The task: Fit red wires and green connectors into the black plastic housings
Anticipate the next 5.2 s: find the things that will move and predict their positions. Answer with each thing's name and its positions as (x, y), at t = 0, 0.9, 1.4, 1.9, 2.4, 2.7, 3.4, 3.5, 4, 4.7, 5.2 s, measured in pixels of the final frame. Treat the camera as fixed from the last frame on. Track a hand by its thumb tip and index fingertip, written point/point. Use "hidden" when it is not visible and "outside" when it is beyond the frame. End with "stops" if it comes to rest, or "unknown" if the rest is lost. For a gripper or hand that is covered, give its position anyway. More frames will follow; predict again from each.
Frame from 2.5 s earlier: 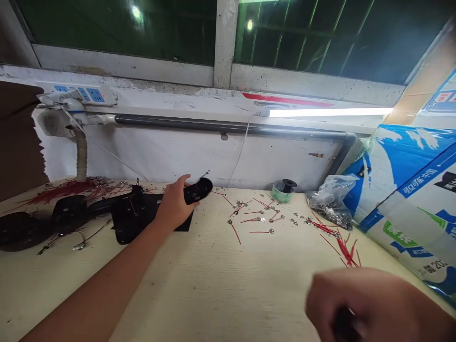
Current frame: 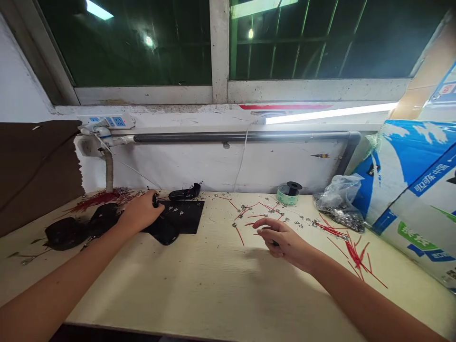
black plastic housing with red wire: (160, 224) (249, 245) (256, 223) (257, 216) (254, 219) (249, 212) (241, 253) (239, 256) stops
left hand: (164, 204)/(160, 196) (257, 211)/(250, 189) (238, 234)/(253, 222) (254, 240)/(250, 213) (250, 236)/(248, 215) (240, 217)/(235, 205) (241, 215)/(239, 211) (244, 219)/(241, 215) (244, 218)/(242, 217) (248, 239)/(246, 237) (251, 238)/(248, 240)
right hand: (258, 231)/(256, 229) (247, 238)/(248, 238) (259, 220)/(268, 228) (259, 216)/(265, 223) (260, 217)/(267, 225) (256, 224)/(258, 218) (250, 242)/(260, 249) (249, 247)/(259, 252) (250, 237)/(249, 241) (251, 236)/(250, 241) (252, 231)/(256, 236)

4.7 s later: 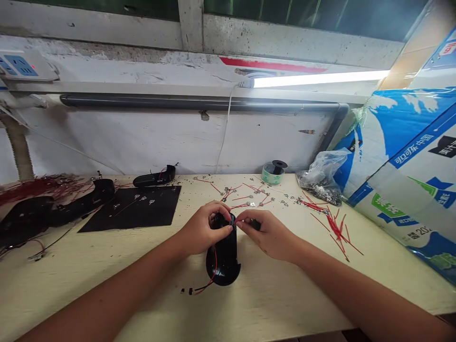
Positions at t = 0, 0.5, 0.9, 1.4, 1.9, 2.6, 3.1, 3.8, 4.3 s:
black plastic housing with red wire: (223, 251) (225, 251) (224, 253) (223, 254) (223, 255) (222, 255) (224, 250) (230, 241) (239, 239)
small dark green tool: (254, 224) (256, 222) (253, 217) (245, 217) (242, 221) (244, 220) (255, 218) stops
left hand: (234, 227)/(231, 224) (236, 226)/(233, 228) (237, 227)/(234, 232) (236, 226)/(233, 231) (237, 228)/(236, 232) (237, 228)/(236, 232) (234, 221)/(230, 225) (230, 211)/(227, 215) (229, 212)/(229, 200)
right hand: (237, 223)/(236, 229) (238, 218)/(242, 222) (245, 207)/(244, 211) (240, 215)/(243, 225) (235, 221)/(244, 232) (236, 219)/(242, 231) (241, 215)/(245, 224) (242, 207)/(241, 216) (239, 211)/(250, 226)

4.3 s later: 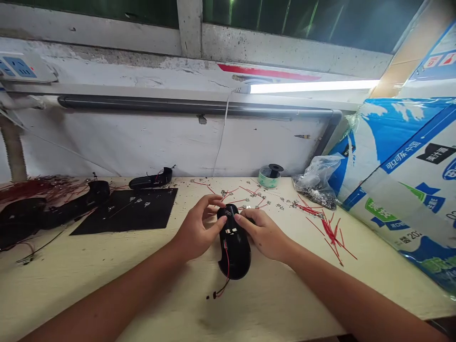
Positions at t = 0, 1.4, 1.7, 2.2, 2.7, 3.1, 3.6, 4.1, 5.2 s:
black plastic housing with red wire: (233, 242) (237, 230) (237, 233) (236, 237) (236, 236) (236, 237) (238, 237) (238, 234) (228, 222)
small dark green tool: (250, 219) (259, 217) (258, 218) (254, 219) hidden hidden hidden hidden (264, 216)
left hand: (224, 215)/(224, 203) (227, 221)/(234, 221) (227, 221)/(233, 226) (225, 226)/(231, 229) (231, 222)/(231, 225) (228, 225)/(232, 227) (229, 229)/(235, 232) (228, 226)/(237, 226) (227, 209)/(227, 212)
right hand: (233, 214)/(244, 229) (243, 206)/(253, 222) (243, 208)/(252, 224) (239, 210)/(249, 226) (236, 210)/(245, 225) (236, 211)/(242, 226) (236, 210)/(240, 225) (237, 208)/(242, 222) (259, 210)/(262, 206)

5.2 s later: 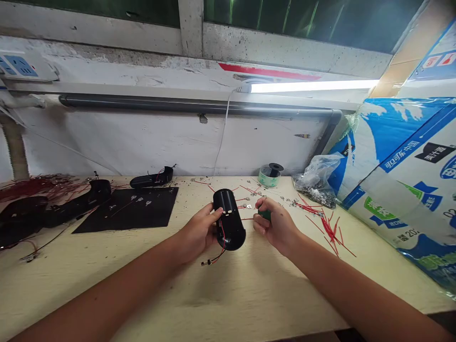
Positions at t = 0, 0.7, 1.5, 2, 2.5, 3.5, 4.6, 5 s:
small dark green tool: (264, 215) (249, 211) (239, 225) (239, 225) (239, 225) (250, 206) (252, 210) (253, 210)
right hand: (259, 209)/(262, 205) (243, 203)/(243, 202) (232, 215)/(235, 214) (232, 214)/(237, 214) (232, 214)/(236, 214) (250, 197)/(251, 199) stops

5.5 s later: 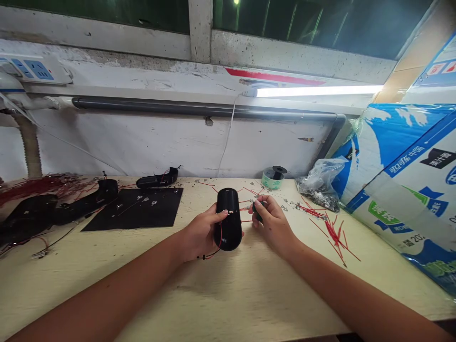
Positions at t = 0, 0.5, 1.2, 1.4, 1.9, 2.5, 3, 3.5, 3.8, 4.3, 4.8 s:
black plastic housing with red wire: (228, 219) (230, 220) (228, 220) (228, 219) (225, 217) (225, 217) (225, 215) (225, 216) (225, 216) (219, 208) (220, 211)
small dark green tool: (257, 212) (258, 213) (257, 213) (257, 212) (256, 213) (258, 213) (258, 213) (259, 211) (260, 209) (263, 218) (267, 217)
left hand: (230, 211)/(234, 206) (229, 211)/(237, 209) (230, 211)/(237, 213) (230, 210)/(236, 210) (230, 208)/(234, 209) (227, 205)/(234, 211) (228, 209)/(233, 210) (226, 208)/(231, 208) (233, 217)/(233, 208) (217, 197)/(220, 194) (220, 199)/(217, 199)
right hand: (254, 200)/(258, 203) (253, 201)/(258, 204) (253, 202)/(257, 205) (253, 202)/(257, 205) (252, 202)/(256, 206) (253, 201)/(257, 205) (251, 203)/(256, 204) (252, 203)/(255, 203) (251, 204)/(253, 205) (256, 218)/(251, 220) (257, 218)/(254, 219)

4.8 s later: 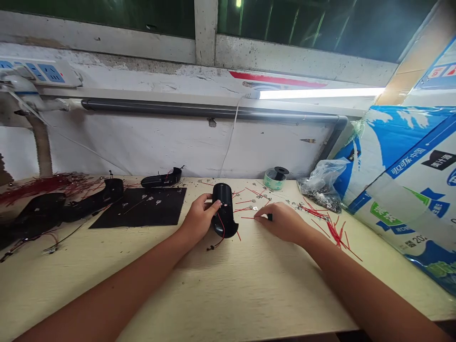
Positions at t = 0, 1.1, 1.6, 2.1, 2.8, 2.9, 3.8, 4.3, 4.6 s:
black plastic housing with red wire: (224, 210) (228, 220) stops
small dark green tool: (269, 217) (280, 212) (277, 213) (277, 210) (277, 207) (276, 208) (261, 223) (254, 217) (250, 219)
red wire with metal contact: (249, 218) (260, 217) (260, 217) (259, 215) (251, 209) (249, 210) (235, 217) (236, 219) (239, 220)
left hand: (224, 199)/(220, 199) (226, 210)/(222, 207) (221, 205)/(220, 199) (219, 203)/(221, 202) (219, 202)/(223, 202) (220, 203)/(224, 202) (236, 214)/(235, 223) (237, 216)/(234, 225) (238, 221)/(236, 228)
right hand: (260, 217)/(256, 219) (267, 218)/(268, 213) (267, 219)/(268, 221) (264, 216)/(266, 215) (262, 208)/(260, 213) (259, 207)/(257, 211) (244, 219)/(243, 211) (249, 205)/(251, 212) (244, 210)/(247, 217)

